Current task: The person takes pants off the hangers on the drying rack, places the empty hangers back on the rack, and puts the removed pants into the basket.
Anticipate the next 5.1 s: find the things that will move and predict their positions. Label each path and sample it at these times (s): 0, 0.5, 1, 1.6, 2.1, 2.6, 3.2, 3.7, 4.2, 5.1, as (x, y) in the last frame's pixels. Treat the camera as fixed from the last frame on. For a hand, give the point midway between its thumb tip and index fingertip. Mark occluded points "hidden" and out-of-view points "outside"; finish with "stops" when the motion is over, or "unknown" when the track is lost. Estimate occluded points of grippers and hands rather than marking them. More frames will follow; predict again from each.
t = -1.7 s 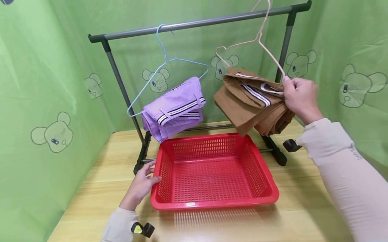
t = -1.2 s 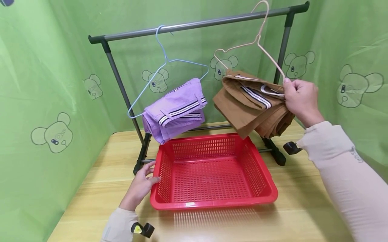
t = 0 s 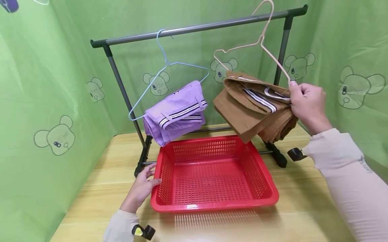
pink wire hanger: (261, 41) (264, 41) (263, 42) (260, 43) (256, 51) (256, 51) (253, 55) (255, 59) (253, 64) (251, 65)
brown folded pants: (255, 106) (258, 107) (257, 109) (259, 111) (257, 117) (260, 117) (259, 121) (262, 124) (258, 127) (257, 129)
left hand: (169, 170) (170, 171) (171, 171) (172, 173) (171, 171) (173, 173) (171, 172) (173, 173) (170, 166) (185, 149)
right hand: (298, 92) (303, 93) (303, 94) (306, 93) (302, 100) (306, 98) (305, 101) (308, 105) (302, 110) (303, 111)

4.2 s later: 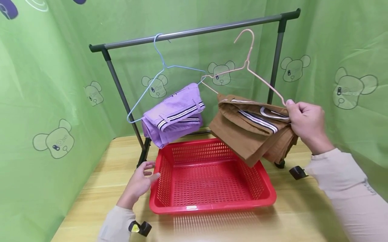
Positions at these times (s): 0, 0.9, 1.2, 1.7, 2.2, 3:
pink wire hanger: (247, 67) (245, 67) (245, 67) (245, 68) (242, 69) (238, 68)
brown folded pants: (253, 128) (252, 130) (252, 130) (252, 130) (248, 131) (246, 131)
left hand: (167, 167) (181, 150) (191, 144) (206, 142) (216, 139) (227, 134)
right hand: (295, 111) (296, 112) (295, 112) (295, 112) (289, 113) (287, 112)

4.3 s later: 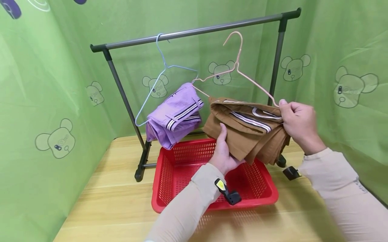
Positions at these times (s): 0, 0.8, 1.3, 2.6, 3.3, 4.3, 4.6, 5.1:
brown folded pants: (247, 130) (245, 130) (247, 131) (246, 128) (247, 126) (246, 124) (242, 123) (242, 122)
left hand: (242, 126) (246, 123) (257, 125) (253, 125) (254, 123) (252, 121) (248, 120) (248, 118)

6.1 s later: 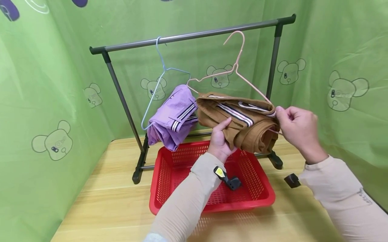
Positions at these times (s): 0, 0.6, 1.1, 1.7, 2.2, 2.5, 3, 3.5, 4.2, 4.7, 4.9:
pink wire hanger: (235, 70) (239, 68) (236, 74) (234, 78) (236, 77) (238, 78) (239, 79) stops
brown folded pants: (238, 122) (237, 120) (238, 121) (235, 119) (234, 118) (234, 117) (234, 116) (232, 115) (227, 113) stops
left hand: (243, 118) (242, 118) (243, 118) (240, 115) (239, 113) (239, 113) (237, 113) (233, 112) (229, 110) stops
right hand: (286, 116) (288, 118) (287, 120) (287, 122) (288, 122) (290, 123) stops

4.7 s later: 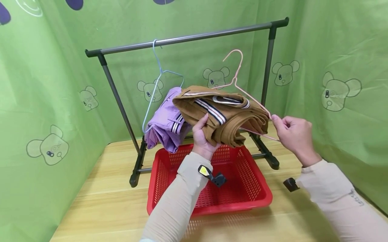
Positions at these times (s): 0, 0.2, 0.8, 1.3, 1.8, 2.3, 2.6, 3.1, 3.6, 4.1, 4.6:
pink wire hanger: (235, 83) (234, 82) (234, 84) (245, 76) (244, 76) (243, 76) (241, 77) (241, 75) (239, 74) stops
brown folded pants: (221, 115) (220, 115) (220, 114) (217, 117) (217, 120) (220, 125) (221, 128) (221, 131) (222, 137) (224, 142) (227, 146)
left hand: (222, 112) (221, 112) (220, 110) (219, 110) (218, 114) (219, 116) (220, 118) (220, 121) (220, 125) (220, 128) (223, 131)
right hand: (286, 126) (286, 126) (286, 126) (292, 122) (290, 122) (289, 120) (287, 120) (287, 117) (285, 115) stops

